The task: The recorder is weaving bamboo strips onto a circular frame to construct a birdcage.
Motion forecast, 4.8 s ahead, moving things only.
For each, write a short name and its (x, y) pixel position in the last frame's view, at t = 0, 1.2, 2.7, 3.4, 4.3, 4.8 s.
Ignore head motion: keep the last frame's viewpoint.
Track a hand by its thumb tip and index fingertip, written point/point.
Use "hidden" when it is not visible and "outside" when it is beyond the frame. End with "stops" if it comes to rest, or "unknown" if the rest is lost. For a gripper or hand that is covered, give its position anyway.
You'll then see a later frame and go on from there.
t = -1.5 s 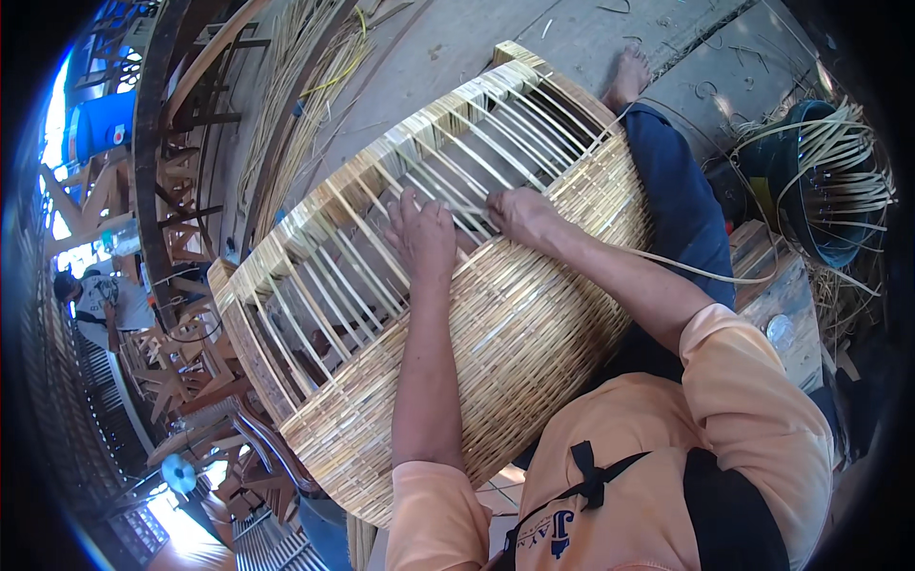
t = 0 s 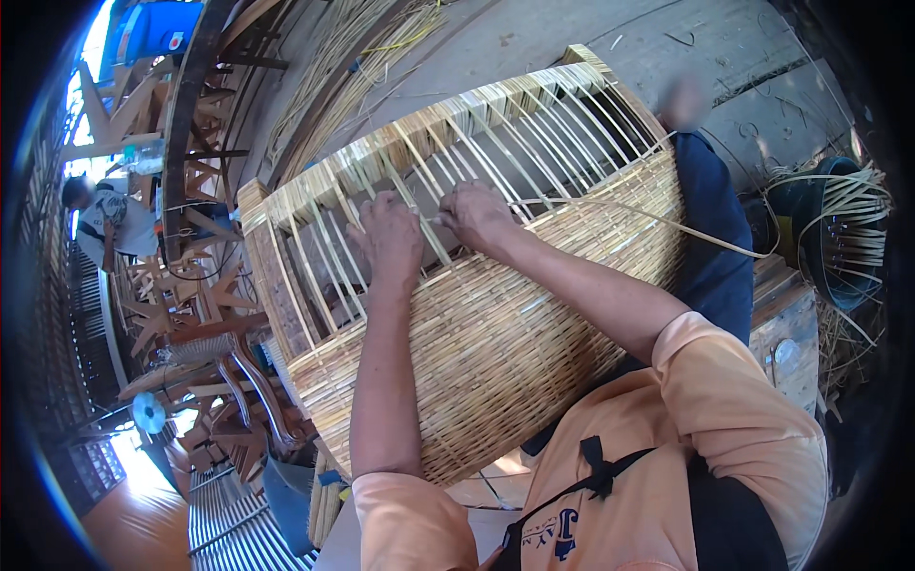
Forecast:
long thin bamboo strip: (600, 203) (493, 209) (539, 196) (444, 231) (497, 203) (496, 201)
left hand: (407, 215)/(400, 213) (263, 266)/(261, 269) (332, 270)/(320, 288) (274, 268)/(269, 281) (296, 251)/(288, 256) (258, 268)/(266, 270)
right hand: (440, 218)/(442, 216) (337, 248)/(347, 243) (569, 186)/(581, 176) (320, 259)/(338, 263) (342, 249)/(339, 246) (415, 190)/(419, 181)

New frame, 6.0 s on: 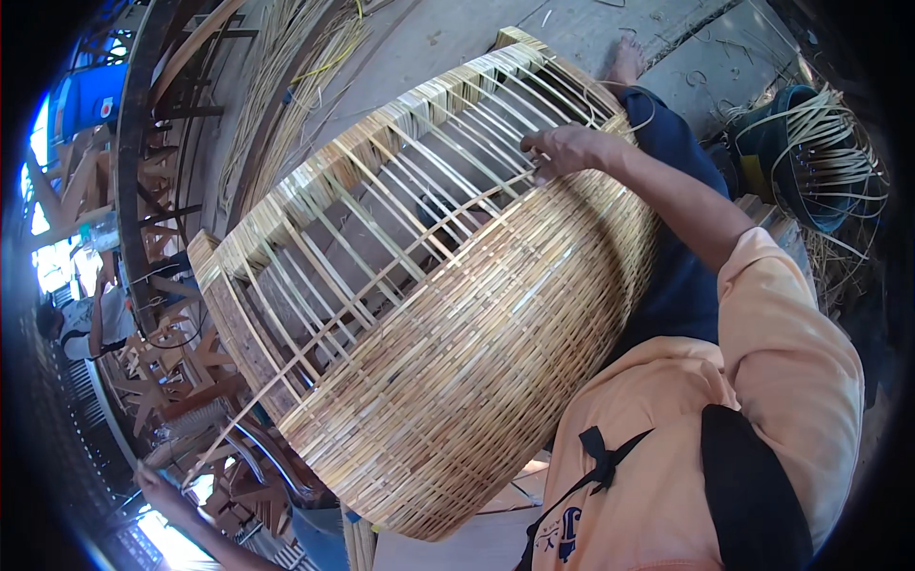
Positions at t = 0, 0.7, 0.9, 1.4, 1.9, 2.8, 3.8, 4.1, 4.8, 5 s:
long thin bamboo strip: (407, 254) (448, 222) (452, 219) (443, 229) (421, 236) (419, 245) (406, 244) (405, 250) (554, 181) (507, 180)
left hand: (145, 457)/(150, 463) (239, 370)/(251, 385) (226, 377)/(236, 392) (194, 396)/(198, 403) (181, 435)/(179, 440) (189, 400)/(197, 419) (173, 404)/(167, 410) (160, 428)/(149, 432) (366, 315)/(331, 290) (413, 372)/(373, 337)
right hand: (545, 179)/(529, 146) (581, 164)/(572, 157) (594, 148)/(589, 151) (581, 157)/(581, 157) (562, 157)/(567, 158) (522, 160)/(545, 166) (522, 161)/(543, 166) (529, 170)/(520, 165) (765, 329)/(764, 323) (732, 327)/(737, 318)

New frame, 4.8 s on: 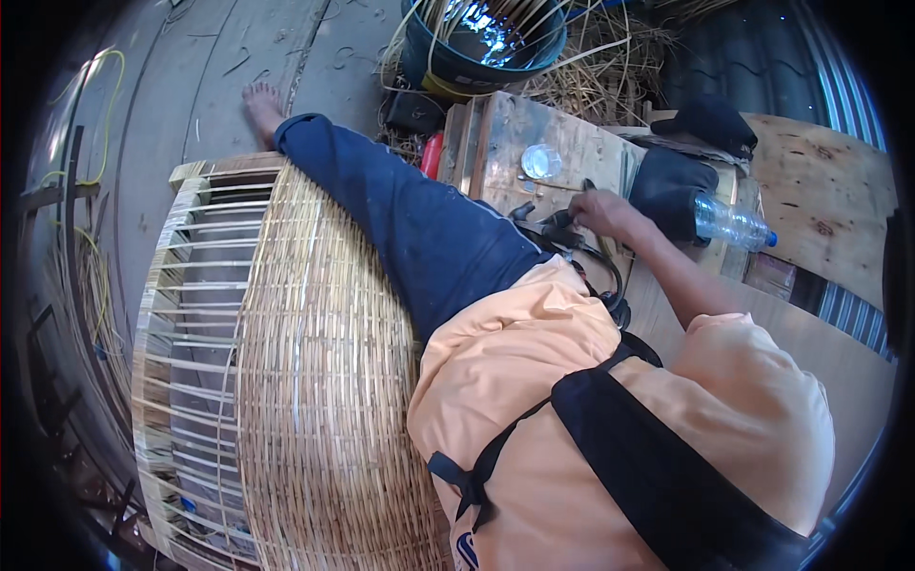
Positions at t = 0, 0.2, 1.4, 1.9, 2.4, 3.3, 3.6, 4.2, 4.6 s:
wooden frame with woven bamboo panel: (286, 364) (286, 364) (277, 432) (276, 428) (280, 433) (276, 495) (282, 507) (293, 506) (302, 504)
long thin bamboo strip: (236, 357) (193, 409) (234, 491) (234, 488) (247, 498) (245, 559) outside outside outside
dark-handled knife: (558, 221) (557, 212) (215, 330) (241, 280) (227, 372) (183, 443) (233, 505) (256, 553) outside
left hand: outside/(205, 565) outside/(248, 567) outside outside outside outside outside outside outside
right hand: (577, 217)/(573, 211) (542, 248)/(540, 235) (194, 326)/(211, 319) (220, 271)/(219, 270) (190, 355)/(207, 340) (185, 450)/(207, 440) (210, 498)/(234, 481) (244, 548)/(263, 538) outside/(275, 565)

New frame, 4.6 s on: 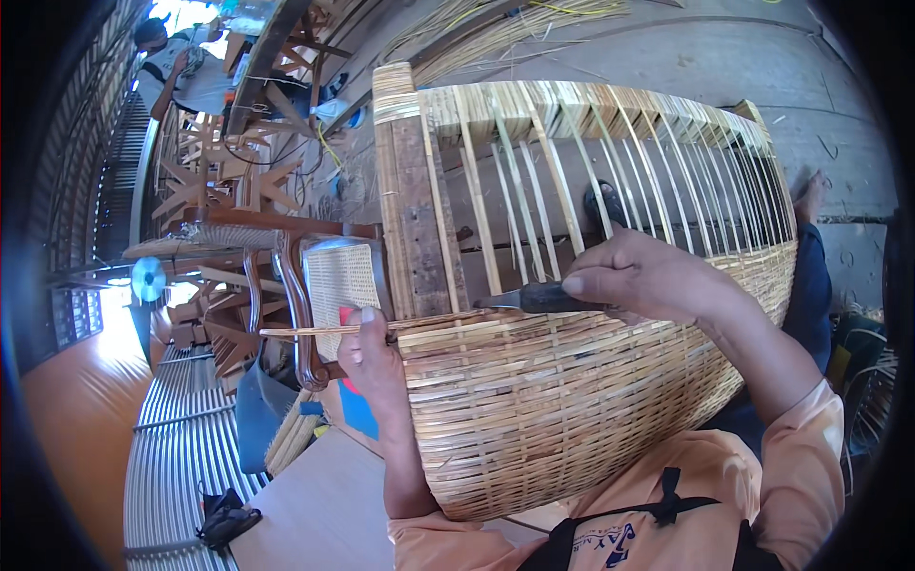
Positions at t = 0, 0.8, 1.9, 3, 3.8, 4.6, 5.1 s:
wooden frame with woven bamboo panel: (579, 293) (587, 289) (607, 238) (596, 91) (677, 3) (780, 320) (750, 260)
long thin bamboo strip: (479, 313) (480, 312) (637, 255) stops
dark-handled knife: (546, 297) (551, 289) (718, 209) (738, 87) hidden hidden (857, 323)
left hand: (367, 307)/(382, 337) (380, 309)/(381, 281) (407, 484)/(405, 483) (176, 207)/(215, 167) unknown
right hand: (575, 257)/(591, 290) (575, 266)/(594, 302) (734, 214)/(729, 230) (737, 104)/(730, 97) unknown

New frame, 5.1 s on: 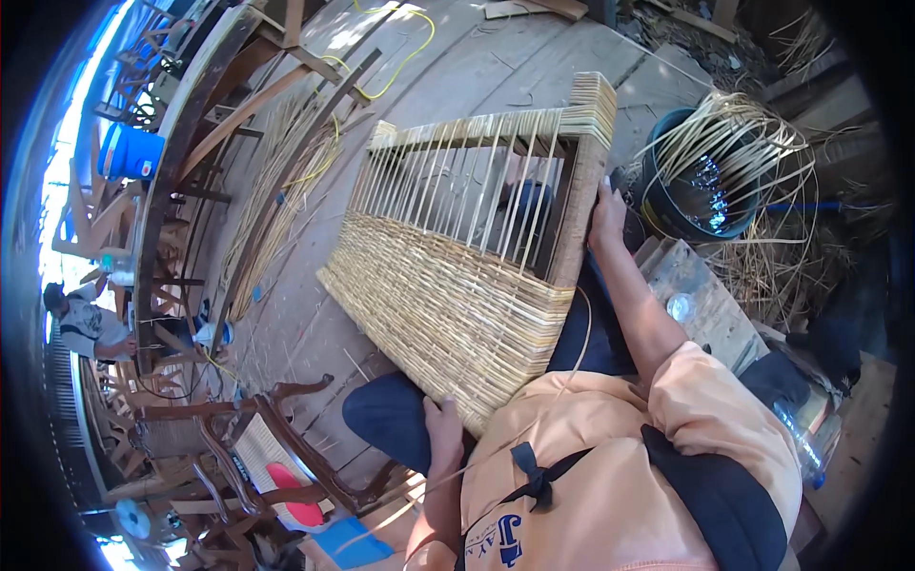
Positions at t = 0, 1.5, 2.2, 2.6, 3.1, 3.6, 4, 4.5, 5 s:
wooden frame with woven bamboo panel: (465, 257) (456, 235) stops
long thin bamboo strip: (550, 404) (498, 287) (585, 322) (591, 252) (569, 274) (562, 283) (547, 248) (538, 235) (530, 234)
dark-handled knife: (612, 183) (678, 353) stops
left hand: (447, 396)/(437, 386) (376, 262)/(383, 262) (578, 292)/(590, 286) (523, 259)/(529, 254) (522, 229)/(513, 208) (508, 221)/(505, 212) (497, 203)/(495, 205) (483, 196)/(481, 200) (480, 198)/(479, 201)
right hand: (604, 178)/(596, 179) (636, 334)/(642, 333) (563, 248)/(562, 231) (598, 270)/(595, 273) (567, 279)/(559, 269) (560, 290)/(558, 279) (555, 251)/(554, 247) (551, 244)/(567, 249) (542, 236)/(551, 229)

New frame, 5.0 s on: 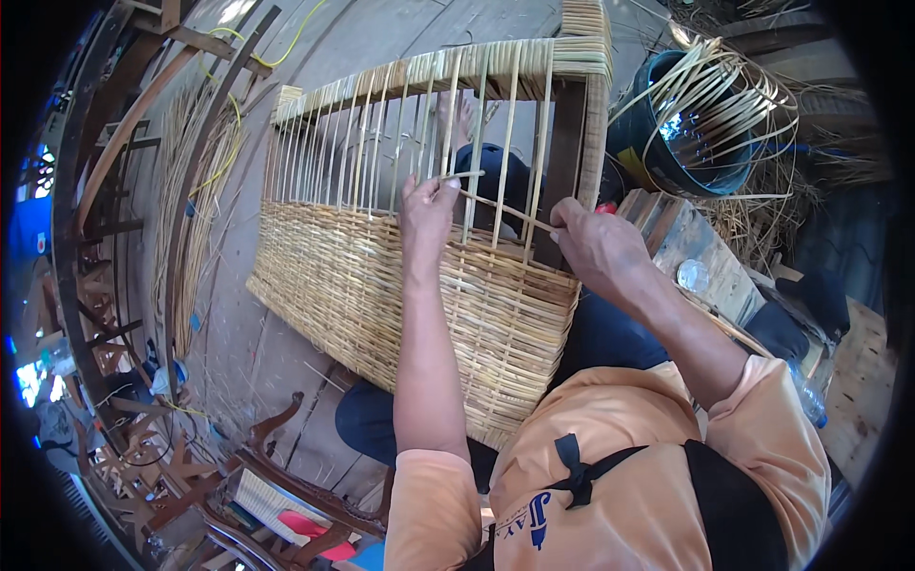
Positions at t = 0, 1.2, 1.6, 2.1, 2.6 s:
wooden frame with woven bamboo panel: (422, 236) (422, 236) (422, 236) (422, 236) (491, 209)
long thin bamboo strip: (515, 214) (522, 225) (470, 227) (476, 220) hidden
left hand: (448, 180)/(443, 181) (411, 205)/(393, 185) (263, 239)/(264, 251) (348, 208)/(342, 211) (592, 261)/(579, 252)
right hand: (558, 235)/(566, 223) (661, 303)/(668, 283) (629, 302)/(627, 266) (605, 271)/(600, 253) (597, 268)/(600, 240)

